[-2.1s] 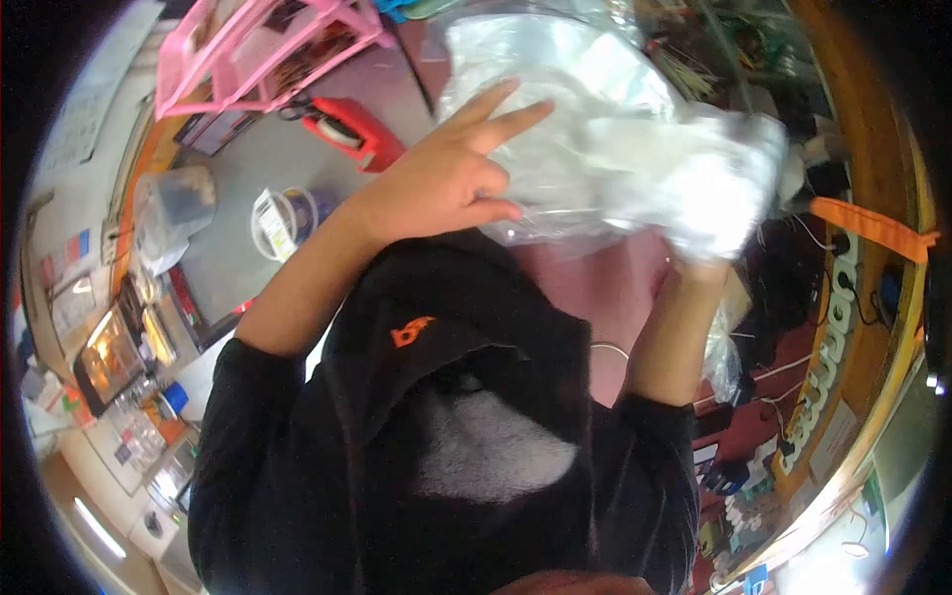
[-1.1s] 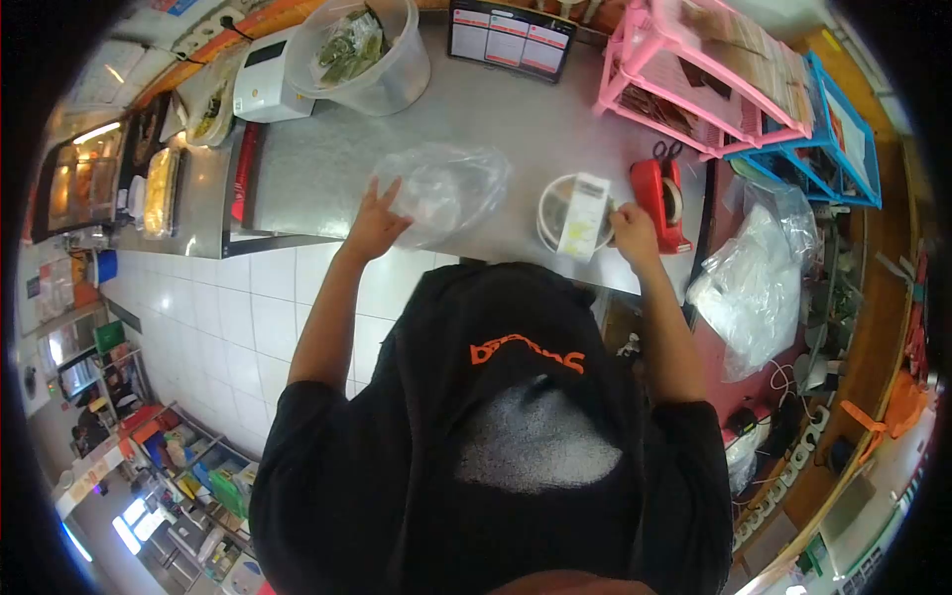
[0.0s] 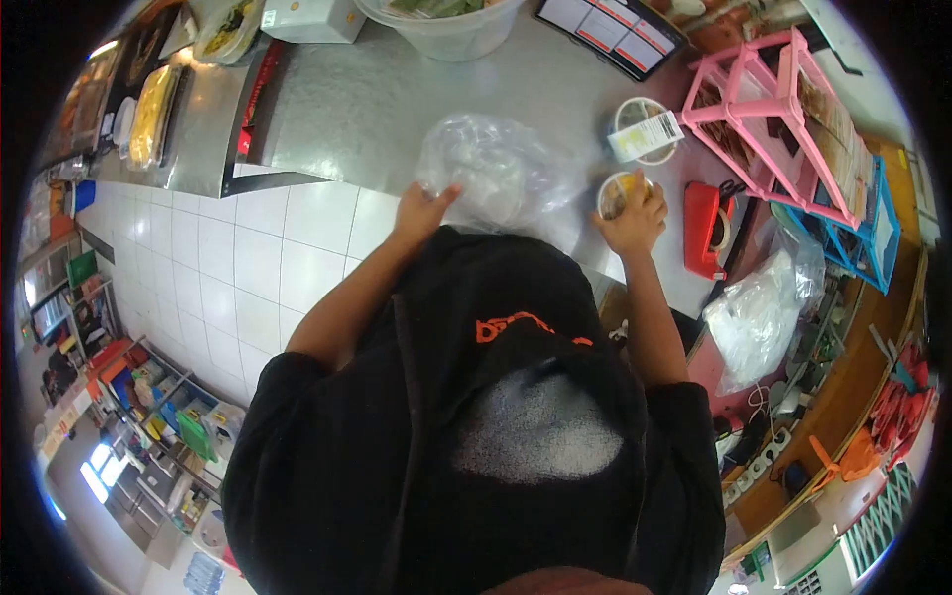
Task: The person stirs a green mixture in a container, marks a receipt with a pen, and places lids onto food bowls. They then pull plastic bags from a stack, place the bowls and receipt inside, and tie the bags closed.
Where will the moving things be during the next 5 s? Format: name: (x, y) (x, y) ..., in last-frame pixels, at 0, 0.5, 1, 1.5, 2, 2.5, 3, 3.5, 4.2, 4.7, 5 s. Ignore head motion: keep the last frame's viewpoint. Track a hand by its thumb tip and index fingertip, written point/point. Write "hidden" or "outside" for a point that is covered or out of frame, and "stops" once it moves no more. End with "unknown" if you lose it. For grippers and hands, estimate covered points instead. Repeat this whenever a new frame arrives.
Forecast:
clear plastic bag: (498, 176) (479, 173) (493, 183) (506, 173) (485, 181) (454, 188) (443, 182) (449, 186) (482, 177) (519, 183) (517, 178)
blue lidded food bowl with receipt: (646, 132) (646, 132) (646, 132) (629, 129) (632, 104) (466, 175) (474, 175) (478, 180) (504, 173) (513, 193) (521, 188)
blue food bowl with clear lid: (626, 199) (482, 169) (487, 174) (487, 174) (487, 174) hidden hidden hidden hidden hidden hidden
left hand: (457, 184)/(436, 184) (430, 163)/(422, 173) (371, 158)/(366, 191) (375, 173)/(377, 187) (389, 184)/(386, 191) (387, 175)/(389, 185) (377, 175)/(374, 180) (354, 175)/(357, 182) (489, 192)/(478, 155) (466, 204)/(474, 134) (498, 184)/(501, 150)
right hand: (599, 213)/(643, 169) (471, 200)/(479, 130) (579, 149)/(573, 125) (612, 147)/(640, 100) (628, 124)/(661, 60) (476, 203)/(453, 130) (475, 206)/(447, 134) (511, 209)/(509, 143) (493, 194)/(492, 134) (486, 173)/(488, 157) (509, 184)/(518, 137)

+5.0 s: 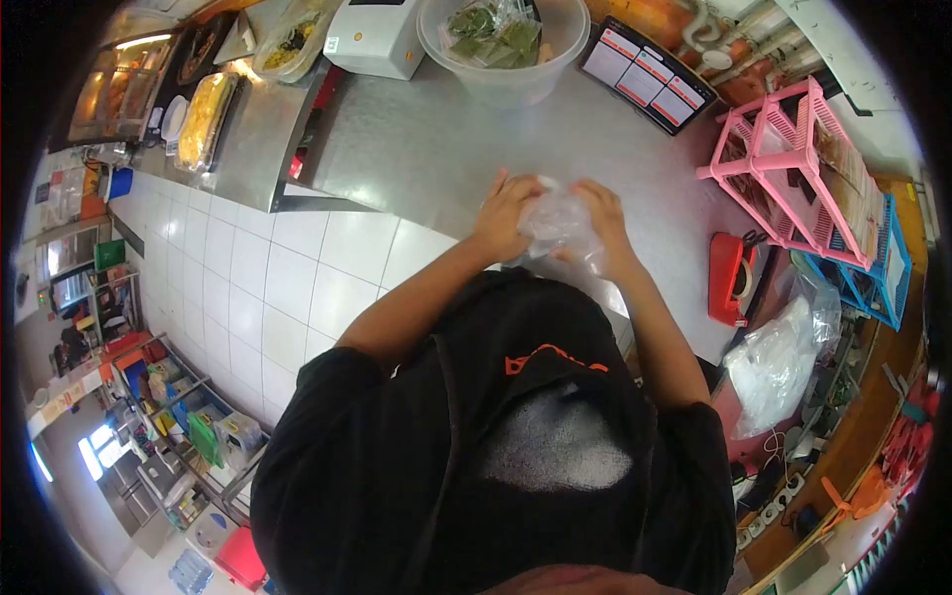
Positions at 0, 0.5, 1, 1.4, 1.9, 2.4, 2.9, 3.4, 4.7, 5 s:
clear plastic bag: (562, 226) (586, 253) (672, 190) (877, 241) (894, 287) (764, 293) (705, 342) (806, 352) (832, 420) (867, 366)
blue lidded food bowl with receipt: (562, 235) (577, 216) (604, 181) (729, 135) (796, 174) (704, 261) (737, 276) (764, 290) (802, 324) (819, 291)
blue food bowl with clear lid: hidden hidden (480, 204) (578, 103) (707, 220) hidden hidden hidden hidden hidden
left hand: (544, 231)/(549, 199) (552, 262)/(554, 203) (446, 178)/(516, 136) (418, 18)/outside (621, 324)/(664, 38) (688, 340)/(715, 322) (705, 314)/(698, 306) (845, 365)/(833, 347) (853, 435)/(872, 417) (894, 393)/(897, 366)
right hand: (557, 231)/(566, 189) (529, 225)/(538, 198) (748, 171)/(616, 99) unknown

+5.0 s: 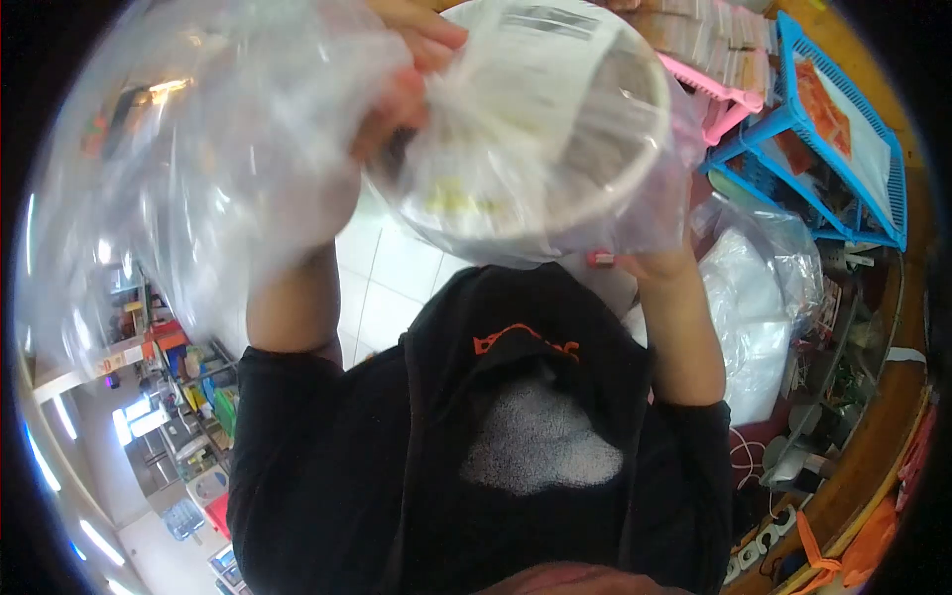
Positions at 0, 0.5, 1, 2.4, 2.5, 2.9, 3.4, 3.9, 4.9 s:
clear plastic bag: (416, 134) outside hidden (460, 182) (469, 189) (465, 192) stops
blue lidded food bowl with receipt: (518, 126) hidden hidden hidden (474, 188) stops
blue food bowl with clear lid: hidden outside hidden (465, 226) (473, 234) (467, 236) hidden hidden hidden
thin white cable tie: hidden hidden hidden hidden hidden hidden hidden (547, 199) (475, 196)

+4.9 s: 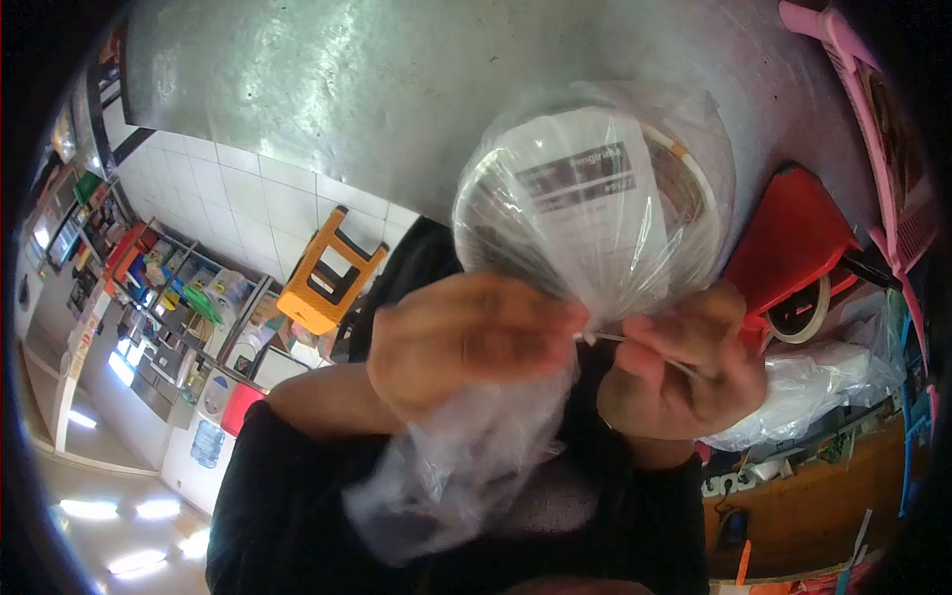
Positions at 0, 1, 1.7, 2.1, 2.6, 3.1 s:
clear plastic bag: (573, 275) (577, 284) (571, 287) (578, 282) (580, 300) (597, 315)
blue lidded food bowl with receipt: (586, 216) (587, 218) (589, 215) (589, 214) (592, 228) (602, 269)
thin white cable tie: (625, 341) (587, 347) (586, 329) (586, 331) (634, 326) hidden
left hand: (493, 348)/(516, 322) (555, 373)/(562, 355) (523, 379)/(551, 342) (570, 361)/(563, 346) (548, 369)/(553, 352) (581, 351)/(622, 358)
right hand: (582, 355)/(633, 354) (569, 360)/(598, 349) (586, 351)/(608, 345) (584, 363)/(612, 335) (664, 325)/(674, 321) (637, 322)/(650, 304)

